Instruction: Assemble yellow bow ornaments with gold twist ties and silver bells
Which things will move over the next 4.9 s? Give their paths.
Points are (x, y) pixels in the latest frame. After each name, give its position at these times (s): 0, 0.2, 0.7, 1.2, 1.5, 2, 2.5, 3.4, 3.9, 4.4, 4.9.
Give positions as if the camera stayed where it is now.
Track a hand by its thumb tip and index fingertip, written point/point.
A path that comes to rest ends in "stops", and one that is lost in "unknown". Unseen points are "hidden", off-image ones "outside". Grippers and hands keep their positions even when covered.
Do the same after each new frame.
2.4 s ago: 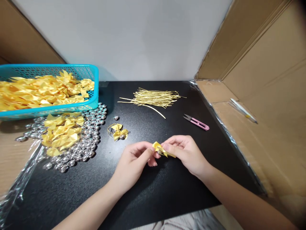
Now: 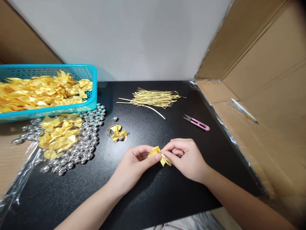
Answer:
yellow ribbon bow with gold loop: (159, 156) (158, 156) (151, 148) (142, 139) (143, 140) (146, 143) (155, 150) (153, 150) (154, 153) (160, 163) (155, 155)
thin gold thread with needle: (164, 157) (161, 154) (163, 149) (157, 143) (152, 159) (162, 143) (162, 149) (158, 159) (165, 151) (165, 153) (164, 146)
left hand: (165, 157)/(164, 157) (164, 156)/(162, 158) (155, 146)/(153, 150) (146, 138)/(145, 140) (147, 139)/(146, 142) (150, 142)/(148, 147) (152, 152)/(155, 155) (150, 151)/(153, 153) (153, 155)/(156, 155) (161, 161)/(160, 166) (153, 154)/(156, 157)
right hand: (159, 152)/(159, 157) (159, 153)/(159, 156) (164, 152)/(172, 158) (170, 150)/(175, 161) (158, 179)/(165, 190) (185, 140)/(174, 147) (160, 157)/(161, 161) (162, 172)/(166, 176) (172, 147)/(172, 152) (166, 144)/(167, 149) (171, 138)/(173, 140)

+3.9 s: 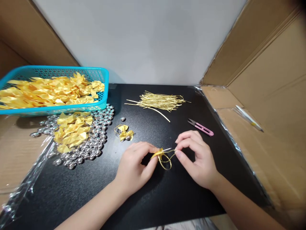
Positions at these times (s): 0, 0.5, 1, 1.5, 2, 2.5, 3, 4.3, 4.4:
yellow ribbon bow with gold loop: (159, 153) (165, 163) (161, 156) (155, 148) (153, 146) (156, 149) (161, 158) (156, 148) (157, 149)
thin gold thread with needle: (170, 152) (170, 155) (169, 148) (169, 149) (164, 153) (166, 150) (172, 153) (173, 145) (171, 148)
left hand: (158, 155)/(161, 156) (166, 162)/(165, 166) (159, 155)/(161, 157) (151, 150)/(155, 150) (149, 147)/(153, 148) (153, 150)/(156, 151) (158, 158)/(163, 161) (155, 147)/(156, 151) (155, 148)/(156, 152)
right hand: (177, 149)/(177, 154) (171, 146)/(171, 151) (176, 141)/(178, 143) (180, 146)/(180, 149) (169, 157)/(169, 158) (172, 151)/(170, 157) (173, 146)/(173, 151) (184, 144)/(183, 148) (183, 145)/(183, 151)

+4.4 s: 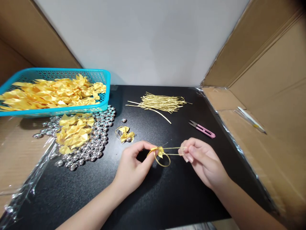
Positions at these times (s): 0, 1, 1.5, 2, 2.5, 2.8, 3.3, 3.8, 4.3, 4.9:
yellow ribbon bow with gold loop: (158, 151) (157, 154) (157, 152) (164, 165) (163, 164) (162, 163) (167, 170) (163, 160) stops
thin gold thread with needle: (172, 150) (169, 153) (166, 159) (173, 158) (172, 157) (172, 156) (172, 161) (168, 156) (166, 153) (172, 150)
left hand: (156, 150)/(157, 154) (157, 154)/(157, 157) (155, 152)/(157, 155) (161, 165)/(165, 168) (158, 164)/(163, 166) (157, 161)/(162, 164) (166, 169)/(168, 172) (164, 158)/(163, 163) (165, 157)/(164, 161) (164, 157)/(165, 159)
right hand: (185, 147)/(184, 153) (171, 150)/(176, 157) (166, 169)/(163, 169) (175, 149)/(174, 154) (175, 148)/(175, 154) (176, 150)/(175, 157) (169, 154)/(169, 159) (167, 157)/(165, 161) (166, 156)/(164, 155) (187, 139)/(188, 140)

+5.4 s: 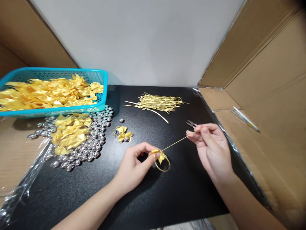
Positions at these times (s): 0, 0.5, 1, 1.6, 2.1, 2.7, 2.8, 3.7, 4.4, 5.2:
yellow ribbon bow with gold loop: (160, 155) (159, 154) (157, 154) (155, 153) (154, 152) (157, 156) stops
thin gold thread with needle: (175, 142) (183, 139) (169, 158) (169, 160) (168, 157) (162, 163) (166, 156) (166, 162) (158, 165) (163, 164)
right hand: (202, 128)/(202, 129) (218, 122)/(218, 125) (173, 155)/(172, 159) (174, 150)/(174, 156) (159, 161)/(163, 159) (159, 166)/(164, 167) (157, 170)/(163, 170) (162, 159)/(165, 162) (159, 162)/(162, 163) (153, 176)/(167, 164)

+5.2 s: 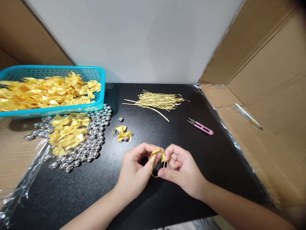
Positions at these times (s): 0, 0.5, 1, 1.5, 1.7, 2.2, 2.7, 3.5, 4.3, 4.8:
yellow ribbon bow with gold loop: (159, 154) (158, 152) (158, 152) (158, 153) (158, 152) (158, 153) (156, 152) (157, 158) (156, 157) (156, 161)
thin gold thread with needle: (164, 164) (165, 164) (166, 164) (171, 178) (170, 177) (169, 175) (166, 172) (169, 160) (168, 153) (167, 152)
left hand: (162, 154)/(162, 157) (160, 152)/(160, 153) (163, 151)/(160, 154) (162, 150)/(159, 156) (161, 150)/(158, 154) (162, 152)/(160, 155) (160, 151)/(159, 155) (160, 157)/(159, 158) (160, 156)/(158, 157) (161, 159)/(157, 162)
right hand: (154, 177)/(168, 164) (164, 157)/(167, 164) (163, 165)/(168, 162) (161, 167)/(169, 162) (163, 161)/(169, 162) (166, 160)/(171, 161) (169, 148)/(172, 155) (168, 161)/(170, 164) (180, 147)/(176, 143) (174, 148)/(173, 155)

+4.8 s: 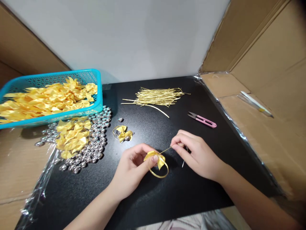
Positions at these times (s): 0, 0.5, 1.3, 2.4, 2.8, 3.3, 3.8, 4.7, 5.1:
yellow ribbon bow with gold loop: (156, 158) (132, 151) (130, 144) (142, 149) (139, 149) (146, 147) (134, 140) (134, 141) (136, 149)
thin gold thread with needle: (167, 149) (161, 141) (163, 140) (168, 139) (167, 139) (165, 143) (161, 143) (163, 146) (154, 153)
left hand: (161, 156)/(158, 160) (133, 152)/(133, 150) (131, 144)/(130, 140) (147, 148)/(145, 149) (145, 149)/(142, 149) (151, 144)/(147, 150) (139, 138)/(137, 140) (139, 141)/(138, 144) (140, 150)/(139, 147)
right hand: (174, 145)/(173, 152) (182, 135)/(184, 143) (194, 135)/(203, 147) (198, 129)/(206, 140) (203, 127)/(212, 137) (175, 143)/(180, 146) (172, 148)/(172, 143) (170, 147)/(168, 139) (159, 157)/(158, 162)

